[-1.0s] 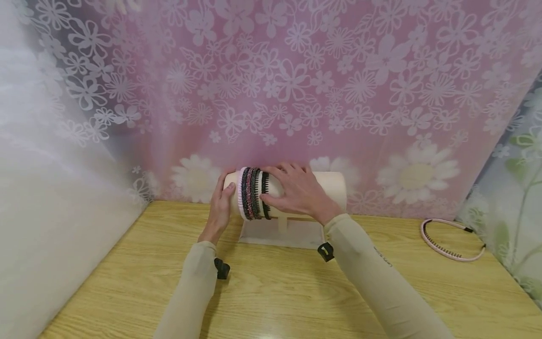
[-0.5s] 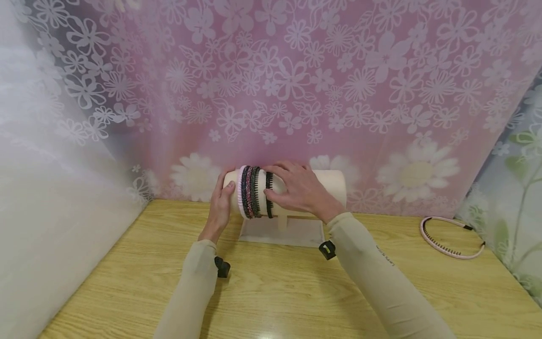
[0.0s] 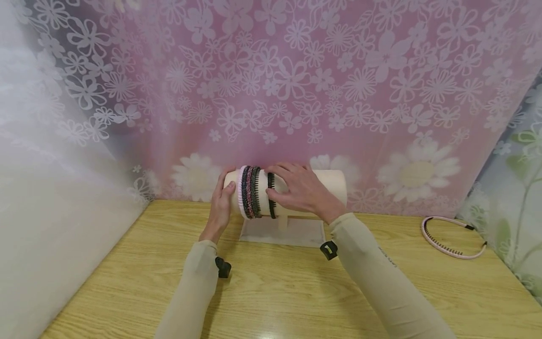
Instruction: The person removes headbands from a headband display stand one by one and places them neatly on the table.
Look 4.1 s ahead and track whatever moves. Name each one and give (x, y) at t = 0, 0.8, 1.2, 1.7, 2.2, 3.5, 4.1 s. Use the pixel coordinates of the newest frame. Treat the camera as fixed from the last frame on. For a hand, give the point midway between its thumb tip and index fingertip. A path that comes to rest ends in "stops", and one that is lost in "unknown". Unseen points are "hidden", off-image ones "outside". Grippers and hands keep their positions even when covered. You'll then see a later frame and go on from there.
black toothed headband: (271, 193) (273, 193) (273, 193) (277, 193) (280, 193) (291, 194) (296, 194)
right hand: (271, 182) (272, 185) (273, 184) (277, 184) (282, 184) (291, 187) (296, 186)

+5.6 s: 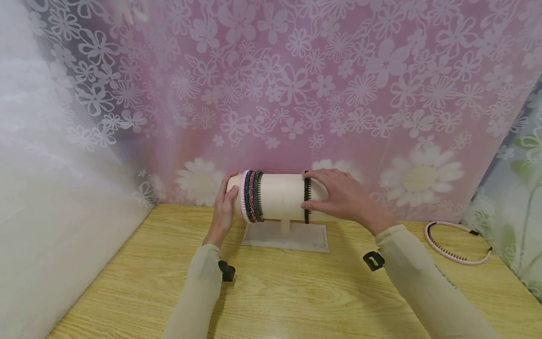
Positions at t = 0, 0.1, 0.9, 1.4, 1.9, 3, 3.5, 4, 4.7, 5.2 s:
black toothed headband: (307, 197) (308, 197) (315, 197) (318, 197) (321, 197) (326, 197) (328, 197) (332, 198) (336, 197) (339, 197)
right hand: (308, 191) (309, 191) (316, 192) (319, 193) (322, 193) (327, 193) (329, 194) (332, 194) (337, 194) (340, 194)

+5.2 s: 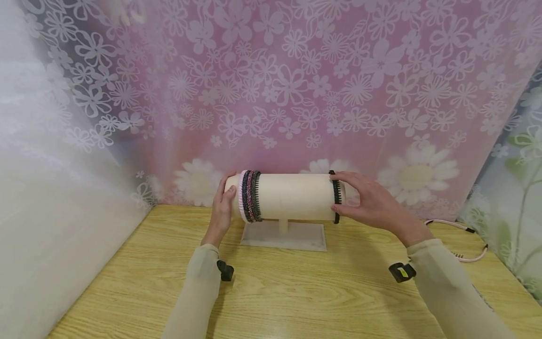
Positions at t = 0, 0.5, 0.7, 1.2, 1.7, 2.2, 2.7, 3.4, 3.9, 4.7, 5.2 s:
black toothed headband: (336, 196) (341, 195) (341, 195) (341, 194) (342, 193) (342, 190) (350, 189) (373, 202) (380, 214) (387, 227) (389, 232)
right hand: (337, 193) (340, 192) (340, 192) (341, 192) (348, 198) (351, 202) (358, 204) (377, 216) (384, 227) (390, 240) (390, 244)

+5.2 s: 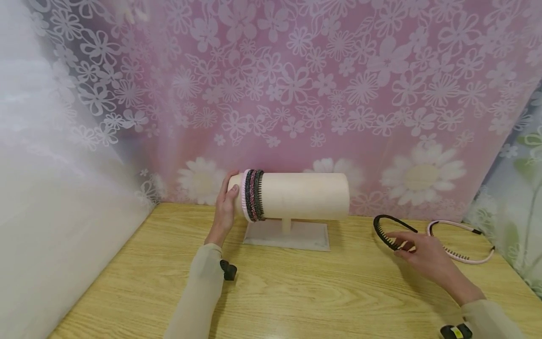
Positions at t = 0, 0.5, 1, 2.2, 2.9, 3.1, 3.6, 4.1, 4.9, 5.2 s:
black toothed headband: (394, 233) (395, 234) (398, 237) (403, 240) stops
right hand: (394, 245) (393, 248) (391, 250) (395, 240) (395, 216) (391, 211) (364, 193) (325, 186) (280, 181) (274, 180)

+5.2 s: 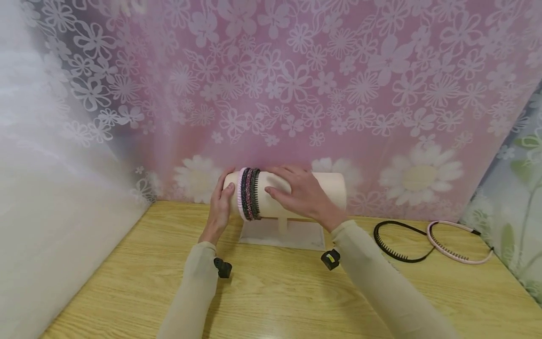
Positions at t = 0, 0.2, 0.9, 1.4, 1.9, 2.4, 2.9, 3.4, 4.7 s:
right hand: (272, 180) (265, 180) (251, 184) (251, 186) (254, 185) (257, 183) stops

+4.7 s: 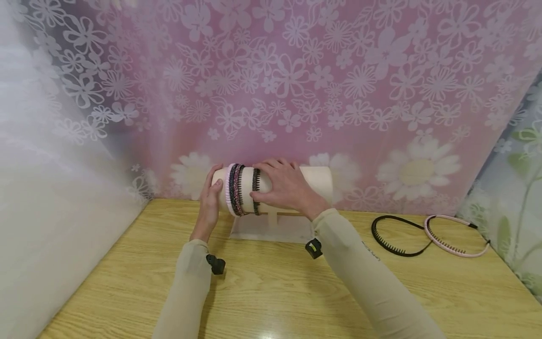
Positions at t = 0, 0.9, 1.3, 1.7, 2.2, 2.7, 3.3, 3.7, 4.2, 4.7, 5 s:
dark gray-green toothed headband: (256, 190) (259, 190) (262, 190) (265, 190) (269, 191) (272, 191) (278, 190) (281, 190) (283, 190) (288, 190) (290, 191)

